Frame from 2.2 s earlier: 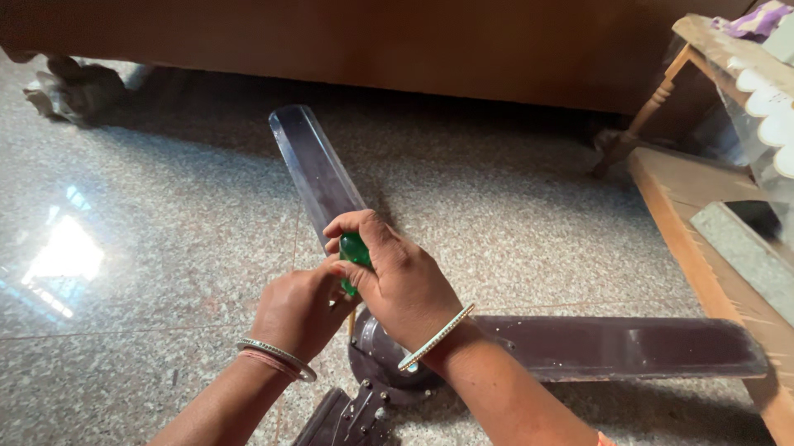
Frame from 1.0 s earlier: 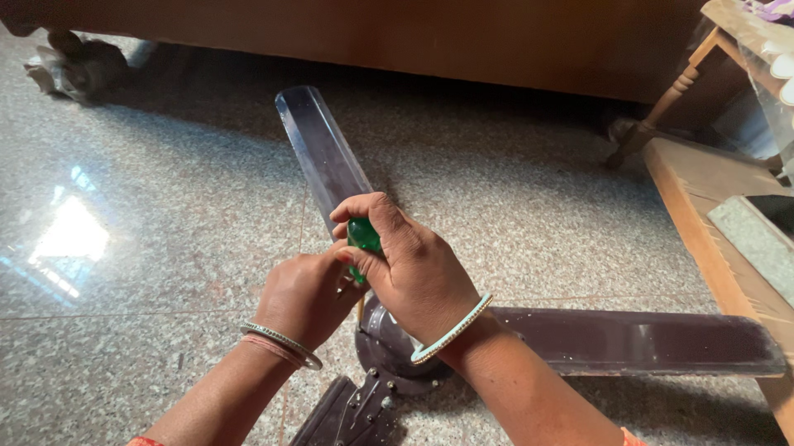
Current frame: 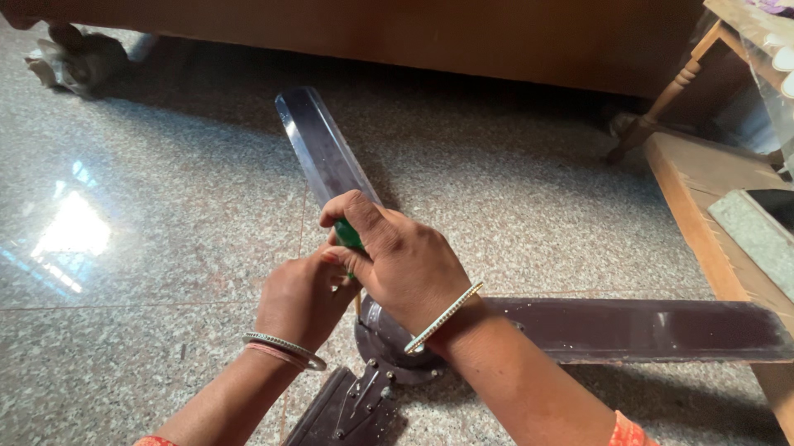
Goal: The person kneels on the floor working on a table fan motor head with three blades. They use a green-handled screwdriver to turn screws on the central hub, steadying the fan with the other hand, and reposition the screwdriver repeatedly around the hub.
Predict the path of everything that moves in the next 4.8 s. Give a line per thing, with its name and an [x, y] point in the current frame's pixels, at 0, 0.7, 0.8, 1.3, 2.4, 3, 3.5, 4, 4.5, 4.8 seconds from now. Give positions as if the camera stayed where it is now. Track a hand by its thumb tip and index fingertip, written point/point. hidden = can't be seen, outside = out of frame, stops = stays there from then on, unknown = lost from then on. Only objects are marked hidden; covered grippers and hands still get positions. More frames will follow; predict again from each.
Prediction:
green-handled screwdriver: [352, 255] [341, 257] [342, 254] [350, 243] [454, 204] [454, 206] [453, 207] stops
left hand: [360, 275]/[345, 272] [367, 261]/[359, 259] [368, 262]/[362, 265] [377, 257]/[368, 262] [464, 225]/[454, 205] [459, 228]/[447, 202] [458, 229]/[447, 199] [456, 229]/[443, 201] [449, 230]/[435, 209] [447, 229]/[435, 209]
right hand: [330, 250]/[331, 216] [308, 255]/[327, 218] [312, 250]/[331, 217] [320, 235]/[340, 203] [441, 190]/[456, 159] [445, 193]/[451, 158] [444, 195]/[449, 160] [447, 196]/[447, 160] [442, 194]/[442, 159] [440, 196]/[440, 160]

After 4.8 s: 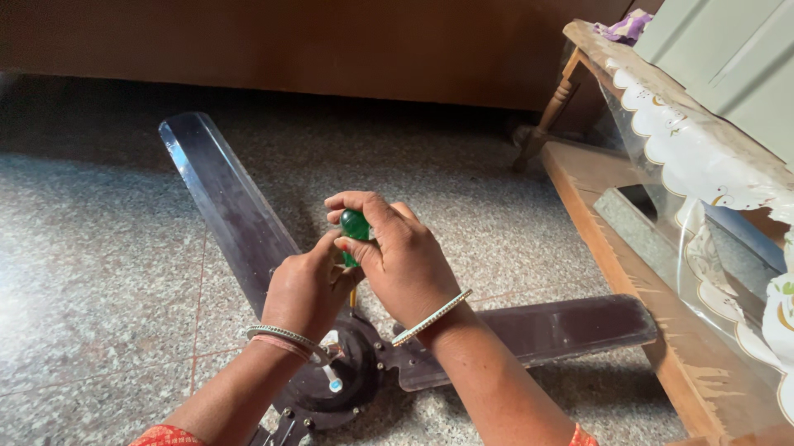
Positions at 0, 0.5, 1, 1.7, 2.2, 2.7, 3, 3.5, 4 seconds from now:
left hand: [360, 267]/[346, 248] [357, 272]/[343, 247] [357, 276]/[342, 250] [357, 276]/[342, 248] [355, 280]/[340, 251] [353, 273]/[336, 261] [354, 276]/[339, 290] [361, 266]/[347, 244] [362, 261]/[345, 274]
right hand: [339, 241]/[335, 206] [336, 249]/[331, 210] [335, 250]/[329, 210] [334, 250]/[330, 212] [334, 253]/[330, 217] [339, 247]/[339, 209] [332, 249]/[358, 214] [343, 244]/[338, 200] [341, 245]/[351, 209]

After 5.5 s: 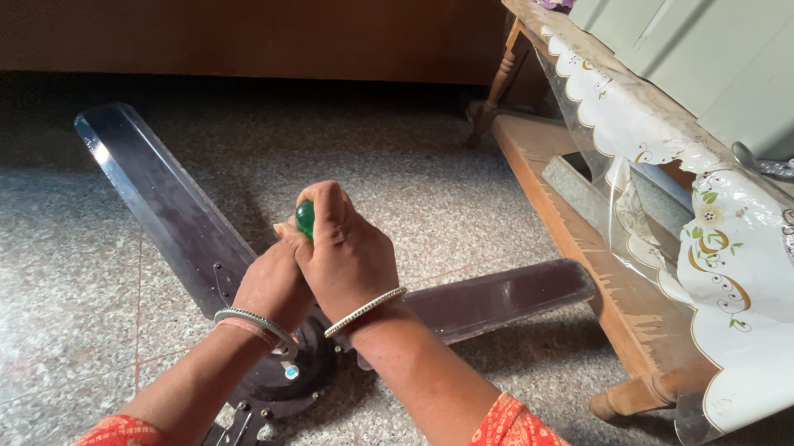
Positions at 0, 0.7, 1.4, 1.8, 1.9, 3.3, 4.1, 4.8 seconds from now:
left hand: [318, 255]/[308, 260] [314, 254]/[300, 272] [309, 250]/[303, 247] [306, 256]/[301, 251] [307, 257]/[303, 246] [315, 248]/[316, 242] [334, 263]/[337, 244] [318, 251]/[319, 249]
right hand: [282, 223]/[310, 199] [276, 222]/[290, 204] [258, 224]/[289, 200] [259, 226]/[271, 216] [257, 225]/[274, 214] [266, 226]/[286, 222] [266, 215]/[297, 213] [261, 217]/[289, 211]

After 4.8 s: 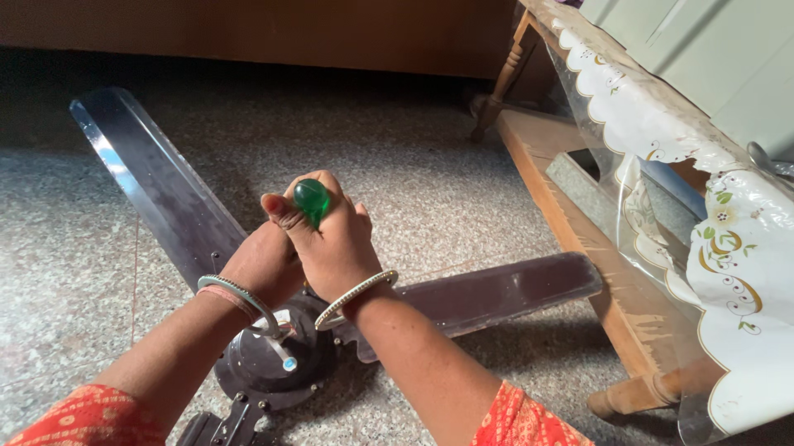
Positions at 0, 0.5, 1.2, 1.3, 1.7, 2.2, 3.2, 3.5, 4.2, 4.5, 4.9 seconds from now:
green-handled screwdriver: [311, 222] [313, 225] [303, 221] [304, 218] [286, 211] [243, 223] [196, 261] stops
left hand: [318, 243]/[319, 242] [314, 248]/[311, 247] [308, 247]/[299, 244] [308, 248]/[296, 254] [279, 242]/[265, 241] [251, 247]/[234, 248] [223, 278]/[206, 294] stops
right hand: [263, 206]/[291, 202] [264, 214]/[290, 206] [258, 221]/[258, 202] [253, 215]/[259, 200] [241, 208]/[255, 188] [188, 225]/[201, 197] [161, 257]/[137, 211] [161, 264]/[139, 223] [146, 260]/[130, 223] stops

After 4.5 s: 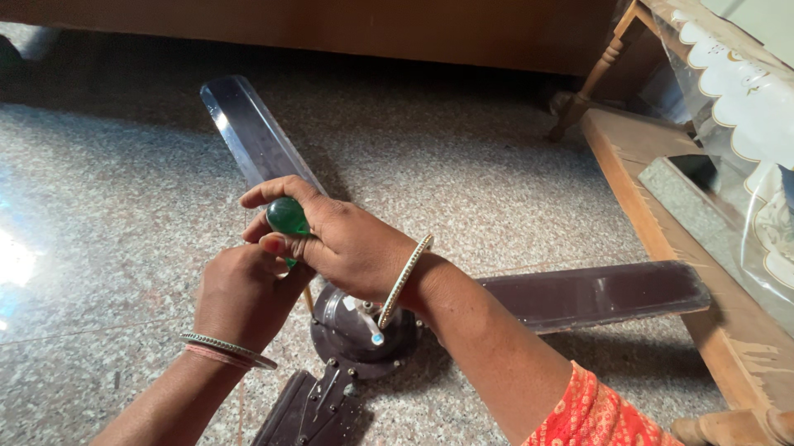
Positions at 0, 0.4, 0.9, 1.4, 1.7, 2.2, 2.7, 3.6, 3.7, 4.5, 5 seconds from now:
green-handled screwdriver: [293, 247] [292, 246] [291, 246] [277, 246] [273, 243] [266, 240] [269, 239] [284, 235] [286, 234] [340, 239] [335, 280]
left hand: [314, 265]/[295, 274] [316, 262]/[293, 276] [309, 260]/[290, 283] [297, 260]/[285, 288] [291, 252]/[279, 269] [292, 257]/[290, 260] [292, 259]/[288, 258] [306, 260]/[282, 285] [302, 260]/[290, 268] [354, 280]/[350, 243] [345, 311]/[334, 288]
right hand: [263, 238]/[248, 203] [261, 239]/[245, 203] [262, 242]/[254, 223] [249, 244]/[231, 225] [247, 243]/[230, 227] [252, 242]/[253, 212] [232, 234]/[269, 227] [256, 235]/[267, 201] [265, 233]/[267, 193] [323, 225]/[313, 184] [310, 268]/[320, 231]

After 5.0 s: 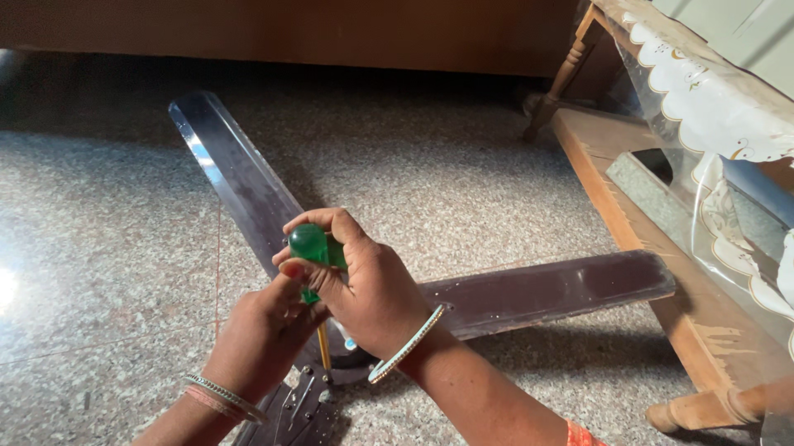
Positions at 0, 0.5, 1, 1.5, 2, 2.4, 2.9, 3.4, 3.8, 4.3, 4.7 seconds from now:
green-handled screwdriver: [314, 280] [314, 283] [312, 285] [313, 288] [286, 299] [272, 329] [269, 331] [277, 320] [287, 317] [285, 318] [270, 335]
left hand: [326, 311]/[315, 290] [325, 311]/[321, 293] [323, 315]/[322, 298] [323, 317]/[314, 303] [305, 338]/[296, 342] [314, 345]/[304, 326] [323, 332]/[306, 308] [327, 345]/[323, 324] [339, 345]/[335, 322] [328, 342]/[307, 301] [334, 344]/[309, 317]
right hand: [286, 267]/[295, 233] [287, 271]/[296, 238] [285, 276]/[295, 241] [284, 278]/[295, 244] [254, 315]/[246, 264] [227, 338]/[246, 336] [186, 360]/[250, 361] [204, 309]/[255, 335] [222, 292]/[265, 318] [210, 363]/[235, 354] [210, 363]/[260, 369]

